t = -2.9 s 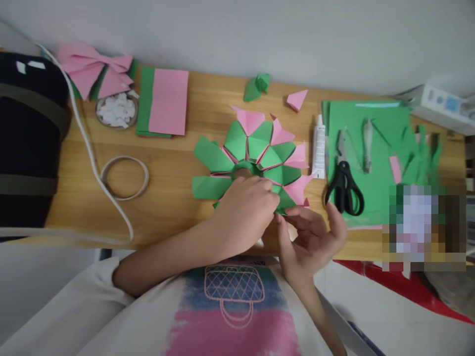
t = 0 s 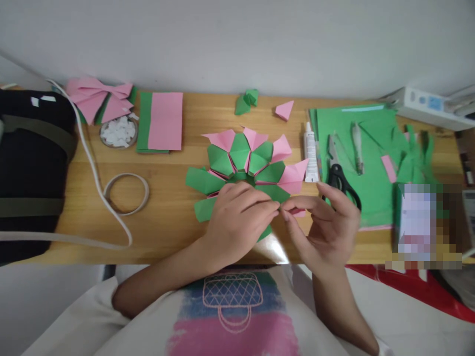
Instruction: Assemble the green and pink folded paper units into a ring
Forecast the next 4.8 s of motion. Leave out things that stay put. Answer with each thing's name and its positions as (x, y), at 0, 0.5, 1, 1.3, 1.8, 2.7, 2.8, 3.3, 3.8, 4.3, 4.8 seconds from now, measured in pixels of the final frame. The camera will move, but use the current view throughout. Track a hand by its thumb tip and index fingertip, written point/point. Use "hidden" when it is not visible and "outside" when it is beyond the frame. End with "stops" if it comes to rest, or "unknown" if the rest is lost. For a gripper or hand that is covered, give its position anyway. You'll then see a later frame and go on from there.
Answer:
green and pink paper flower ring: (242, 182) (242, 181) (244, 181) (244, 180) (244, 179) (238, 175) (236, 174) (236, 171) (235, 167) stops
small white tape strip: (319, 187) (321, 186) hidden hidden hidden (306, 166) (294, 167) (274, 182) (261, 193) (244, 194) (244, 190)
left hand: (279, 207)/(277, 209) (280, 208)/(278, 213) (283, 206)/(285, 212) (283, 204)/(285, 207) (279, 202)/(282, 204) (266, 199)/(265, 206) (259, 195)/(261, 202) (250, 190)/(250, 193) (240, 186)/(243, 193) stops
right hand: (284, 217)/(322, 184) (284, 219)/(326, 190) (284, 218)/(321, 185) (287, 214)/(320, 185) (285, 213)/(320, 186) (274, 203)/(284, 175) (265, 205)/(288, 165) (275, 211)/(279, 188) (270, 228)/(265, 199) (263, 211)/(246, 193) (264, 210)/(247, 190)

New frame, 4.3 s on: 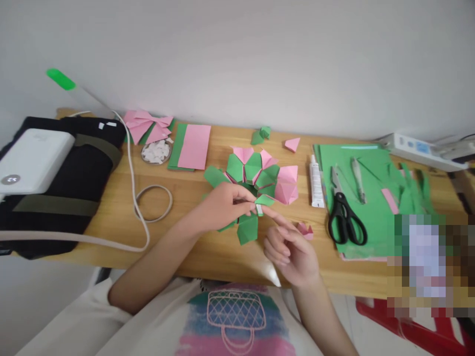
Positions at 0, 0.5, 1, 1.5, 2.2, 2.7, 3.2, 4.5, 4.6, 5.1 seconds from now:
small white tape strip: (260, 211) (260, 207) (260, 207) (260, 208) (260, 207) (259, 205) (256, 202) (251, 202) (250, 202) hidden
left hand: (253, 205)/(257, 213) (255, 203)/(258, 212) (255, 201)/(258, 212) (256, 201)/(258, 212) (255, 201)/(258, 212) (257, 201)/(258, 211) (254, 198)/(255, 208) (250, 197)/(251, 205) (251, 198)/(250, 207) (256, 204)/(257, 209)
right hand: (277, 227)/(262, 209) (277, 226)/(263, 207) (280, 227)/(265, 206) (281, 225)/(264, 207) (280, 227)/(263, 207) (270, 233)/(261, 204) (263, 229)/(271, 197) (243, 241)/(247, 205) (245, 242)/(248, 206) (264, 220)/(260, 214)

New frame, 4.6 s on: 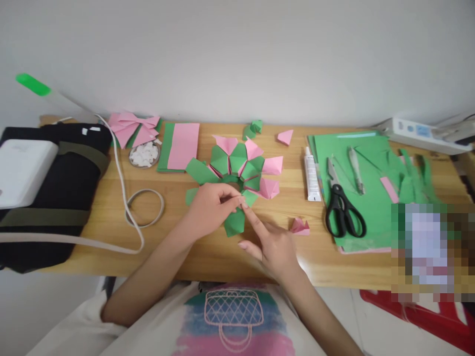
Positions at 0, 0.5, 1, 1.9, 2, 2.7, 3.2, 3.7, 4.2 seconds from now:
left hand: (242, 197)/(242, 206) (248, 203)/(248, 208) (254, 218)/(265, 216) (253, 213)/(262, 214) (253, 214)/(262, 216) (253, 217)/(260, 224) (246, 218)/(254, 225) (249, 216)/(257, 216) (230, 205)/(239, 205)
right hand: (238, 243)/(241, 205) (257, 219)/(253, 213) (260, 219)/(264, 232) (259, 220)/(266, 238) (258, 221)/(269, 240) (259, 222)/(263, 239) (254, 222)/(260, 241) (257, 220)/(254, 220) (241, 210)/(237, 209)

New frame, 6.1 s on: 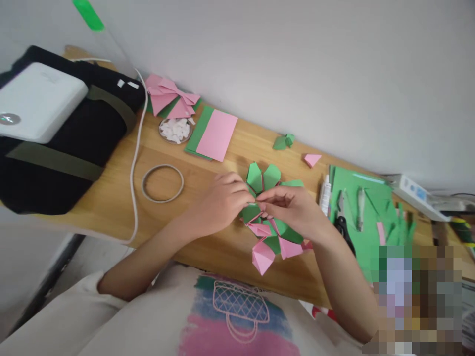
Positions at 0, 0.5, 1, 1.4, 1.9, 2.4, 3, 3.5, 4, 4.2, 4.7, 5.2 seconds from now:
left hand: (251, 202)/(251, 206) (243, 205)/(247, 206) (246, 206)/(247, 211) (253, 199)/(251, 207) (255, 202)/(253, 206) (253, 205)/(250, 208) (252, 206)/(250, 209) (251, 206)/(251, 209) (253, 203)/(248, 208) (249, 205)/(245, 211) (174, 126)/(176, 130) (175, 114)/(171, 97)
right hand: (257, 207)/(256, 204) (255, 211)/(247, 213) (257, 211)/(251, 213) (263, 207)/(258, 212) (262, 205)/(258, 213) (263, 204)/(261, 212) (262, 205)/(259, 212) (262, 204)/(260, 212) (261, 206)/(259, 215) (263, 204)/(262, 213) (264, 205)/(263, 217) (266, 203)/(260, 212)

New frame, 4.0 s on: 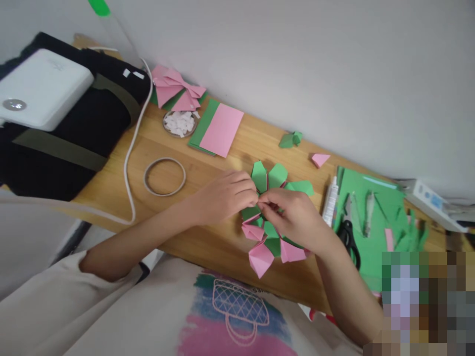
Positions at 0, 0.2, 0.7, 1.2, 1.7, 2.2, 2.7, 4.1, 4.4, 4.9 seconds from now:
pink folded paper petal: (309, 250) (309, 250) (309, 250) (309, 250) (309, 250) (276, 237) (208, 209) (234, 183) (237, 177) (238, 183)
left hand: (255, 202)/(249, 207) (251, 204)/(247, 209) (178, 119)/(180, 123) (179, 107)/(176, 89) (289, 331)/(276, 325) (306, 280)/(305, 279) (205, 204)/(203, 192) (234, 177)/(232, 166) (237, 176)/(232, 164) (236, 182)/(231, 156)
right hand: (263, 205)/(261, 214) (266, 204)/(264, 213) (266, 205)/(265, 217) (268, 203)/(262, 211) (265, 193)/(264, 202) (260, 197)/(258, 206) (273, 201)/(268, 207) (266, 202)/(264, 210) stops

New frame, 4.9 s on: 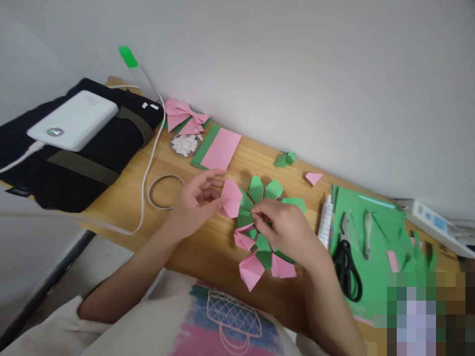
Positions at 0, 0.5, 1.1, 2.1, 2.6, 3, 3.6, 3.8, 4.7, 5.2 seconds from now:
pink folded paper petal: (231, 199) (233, 195) (213, 196) (217, 202) (217, 206) (220, 214) (228, 211) stops
left hand: (229, 198)/(225, 174) (236, 201)/(231, 184) (221, 190)/(222, 183) (224, 207)/(221, 188) (218, 203)/(214, 198) (223, 206)/(224, 205) (225, 203)/(243, 206) (227, 200)/(246, 203) (230, 203)/(242, 205) (224, 207)/(237, 212)

